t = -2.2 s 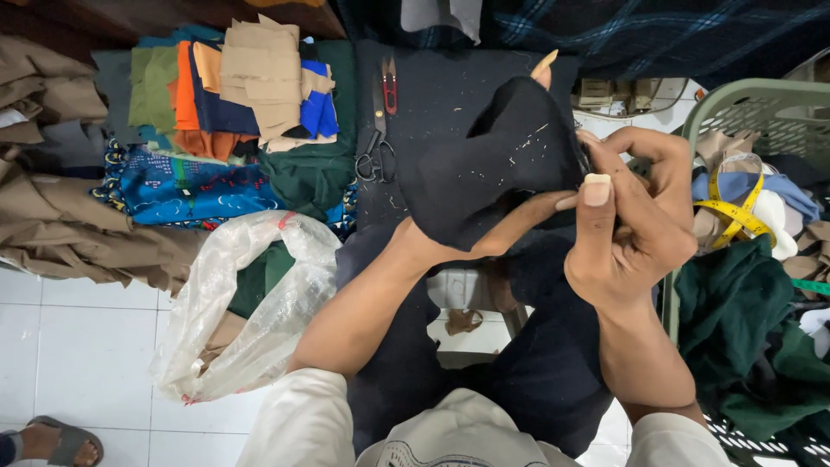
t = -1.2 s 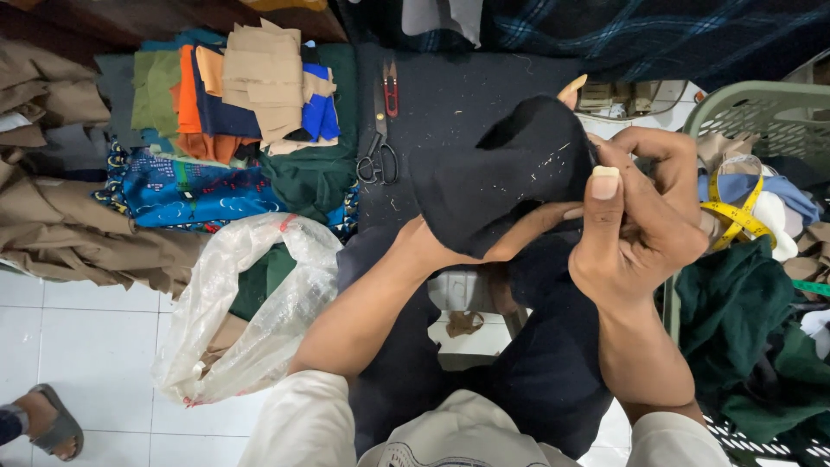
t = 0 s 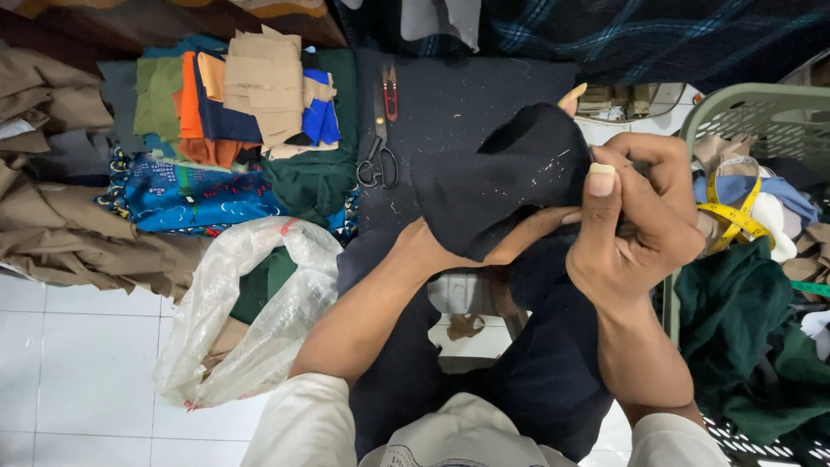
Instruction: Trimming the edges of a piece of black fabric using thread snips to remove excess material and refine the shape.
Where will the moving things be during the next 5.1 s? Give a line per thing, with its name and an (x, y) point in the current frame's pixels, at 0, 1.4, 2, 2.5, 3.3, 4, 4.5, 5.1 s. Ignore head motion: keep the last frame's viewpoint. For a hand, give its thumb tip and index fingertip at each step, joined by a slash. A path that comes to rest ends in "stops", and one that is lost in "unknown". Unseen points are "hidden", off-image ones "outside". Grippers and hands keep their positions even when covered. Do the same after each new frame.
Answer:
black fabric piece: (501, 180) (496, 177) (497, 178) (499, 178) (488, 160) (461, 143) (461, 182) (465, 181)
black thread snips: (594, 156) (590, 155) (591, 154) (616, 165) (713, 141) (623, 179) (584, 204) (586, 196)
left hand: (555, 208)/(573, 181) (561, 214)/(570, 173) (571, 215)/(578, 170) (574, 219)/(577, 181) (537, 206)/(554, 200) (536, 181)/(544, 173) (537, 205)/(552, 192) (544, 207)/(560, 189)
right hand: (608, 168)/(588, 157) (601, 166)/(584, 155) (601, 165)/(587, 150) (611, 177)/(588, 127) (662, 109)/(673, 95) (647, 172)/(589, 138) (594, 213)/(594, 176) (598, 204)/(594, 175)

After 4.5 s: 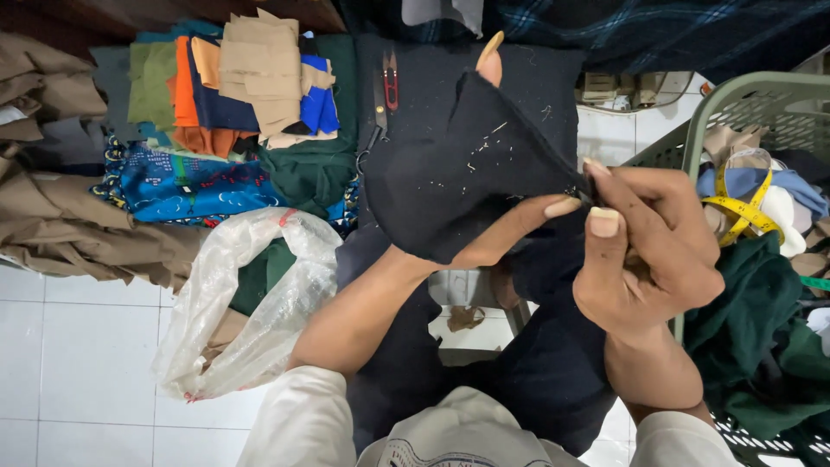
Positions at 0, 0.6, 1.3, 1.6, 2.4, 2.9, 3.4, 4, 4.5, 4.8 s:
black thread snips: (594, 198) (596, 190) (599, 183) (603, 180) (594, 179) stops
left hand: (542, 198)/(558, 185) (549, 200)/(567, 182) (554, 199)/(571, 178) (550, 200)/(565, 176) (552, 201)/(567, 174) (553, 203)/(565, 174) stops
right hand: (605, 208)/(604, 169) (608, 199)/(605, 167) (611, 188)/(602, 161) (618, 190)/(610, 150) (610, 182)/(602, 152) (613, 184)/(605, 149) (614, 188)/(604, 155) stops

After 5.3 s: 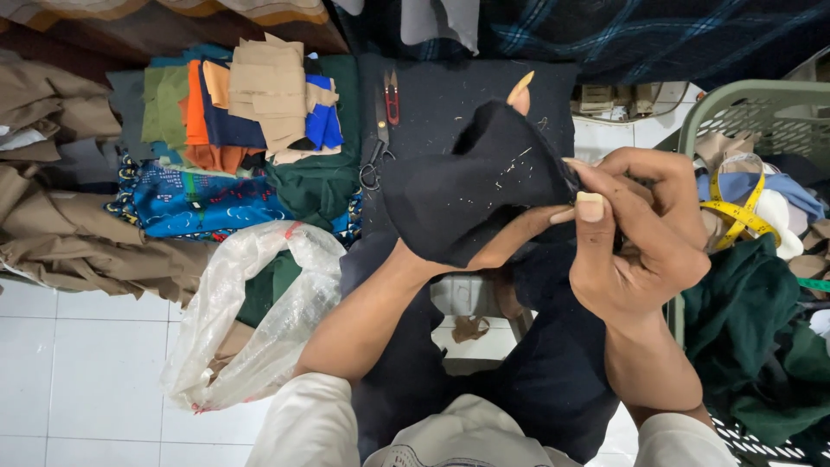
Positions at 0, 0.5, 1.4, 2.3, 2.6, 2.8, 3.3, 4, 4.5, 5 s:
black fabric piece: (476, 184) (477, 187) (480, 191) (485, 195) (485, 197) (485, 197) (484, 200) (489, 203) (494, 187) (495, 173)
black thread snips: (580, 184) (580, 184) (583, 185) (582, 184) (580, 183) (580, 183) (577, 183) (584, 185) (628, 177) (623, 175)
left hand: (547, 214)/(557, 182) (547, 217)/(556, 185) (556, 219)/(567, 186) (559, 220)/(572, 188) (561, 223)/(574, 193) (561, 224)/(576, 194) (563, 221)/(578, 193) (565, 224)/(582, 199) (573, 217)/(560, 136) (560, 211)/(570, 159)
right hand: (594, 192)/(584, 160) (593, 189)/(583, 166) (593, 191)/(585, 171) (595, 190)/(585, 164) (594, 194)/(583, 157) (596, 193)/(585, 162) (595, 196)/(580, 160) (602, 191)/(586, 165) (644, 193)/(608, 122) (571, 143)/(568, 148)

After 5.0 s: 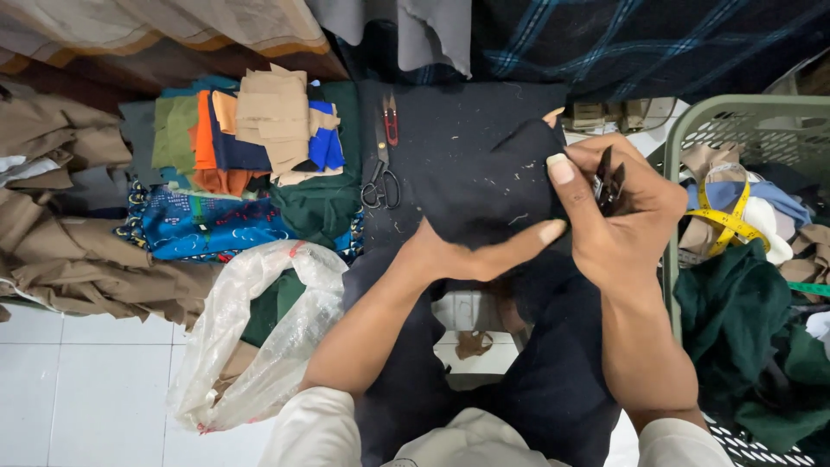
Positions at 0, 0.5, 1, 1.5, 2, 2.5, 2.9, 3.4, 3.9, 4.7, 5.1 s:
black fabric piece: (490, 185) (466, 157) (456, 159) (453, 154) (456, 155) (459, 178) (457, 183) (460, 185) (463, 186) (470, 191) (473, 192)
black thread snips: (608, 184) (594, 189) (585, 196) (612, 191) (608, 175) (558, 184) (551, 187) (553, 188) (555, 188) (559, 191) (563, 189)
left hand: (551, 218)/(558, 171) (524, 162)/(511, 162) (517, 173)/(506, 155) (489, 169)/(513, 153) (496, 170)/(511, 155) (504, 191)/(531, 182) (508, 206)/(525, 184) (509, 200)/(529, 186) (512, 202)/(533, 188) (518, 203)/(545, 197) (523, 205)/(548, 199)
right hand: (559, 157)/(556, 161) (548, 161)/(542, 163) (522, 188)/(542, 158) (550, 165)/(551, 173) (625, 157)/(585, 137) (563, 197)/(564, 161) (557, 202)/(559, 171) (556, 203)/(562, 168) (559, 202)/(563, 169) (563, 204)/(564, 170) (565, 200)/(564, 179)

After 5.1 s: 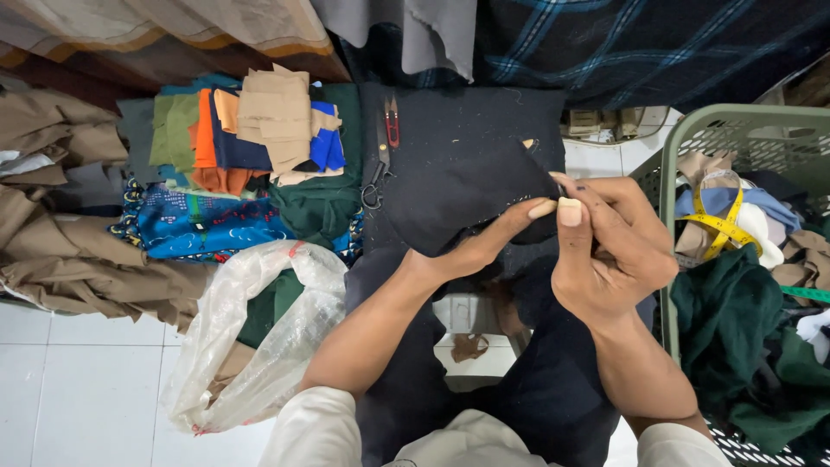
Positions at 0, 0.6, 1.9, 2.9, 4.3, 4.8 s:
black fabric piece: (472, 195) (475, 195) (477, 191) (490, 182) (454, 144) (473, 157)
black thread snips: (563, 192) (565, 191) (570, 189) (625, 184) (624, 175) (616, 198)
left hand: (521, 208)/(546, 203) (517, 208)/(548, 206) (521, 208)/(554, 208) (558, 228)/(543, 195) (509, 163)/(495, 156) (527, 198)/(504, 184)
right hand: (565, 203)/(564, 183) (571, 201)/(564, 187) (573, 195)/(567, 192) (583, 167)/(627, 229) (573, 163)/(575, 162) (560, 165)/(563, 185)

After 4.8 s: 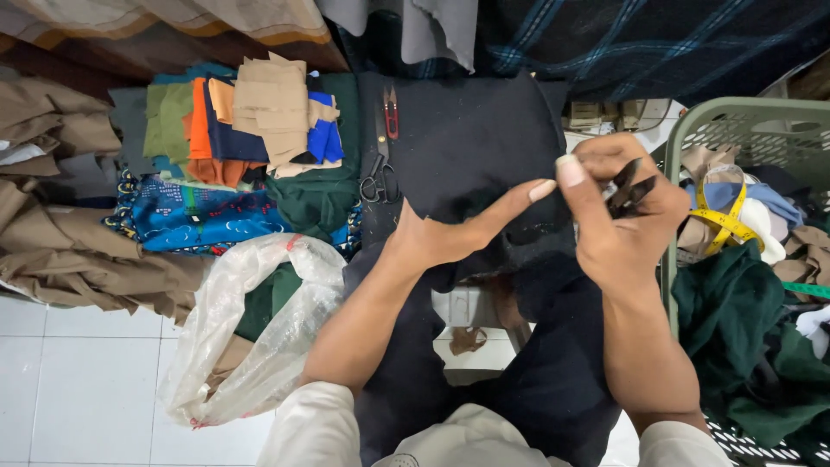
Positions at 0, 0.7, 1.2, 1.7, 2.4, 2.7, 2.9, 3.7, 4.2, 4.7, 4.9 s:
black fabric piece: (480, 149) (500, 167) (480, 157) (504, 163) (510, 162) (518, 178) (521, 182) (515, 186) (498, 186) (501, 185) (504, 196)
black thread snips: (628, 192) (647, 187) (622, 197) (649, 184) (662, 176) (659, 180) (661, 175) (646, 175) (611, 212) (604, 174) (623, 170)
left hand: (536, 192)/(512, 177) (559, 220)/(539, 186) (524, 188)/(513, 163) (544, 202)/(539, 163) (548, 203)/(539, 178) (550, 231)/(548, 180) (551, 243)/(549, 188) (539, 252)/(534, 208) (514, 213)/(542, 155) (462, 139)/(469, 99) (478, 138)/(491, 97)
right hand: (570, 158)/(573, 178) (585, 159)/(578, 174) (565, 178)/(566, 193) (581, 154)/(589, 159) (613, 148)/(602, 158) (591, 153)/(600, 139) (591, 147)/(595, 153) (569, 156)/(590, 136) (533, 213)/(536, 210) (550, 168)/(555, 173) (568, 155)/(570, 184)

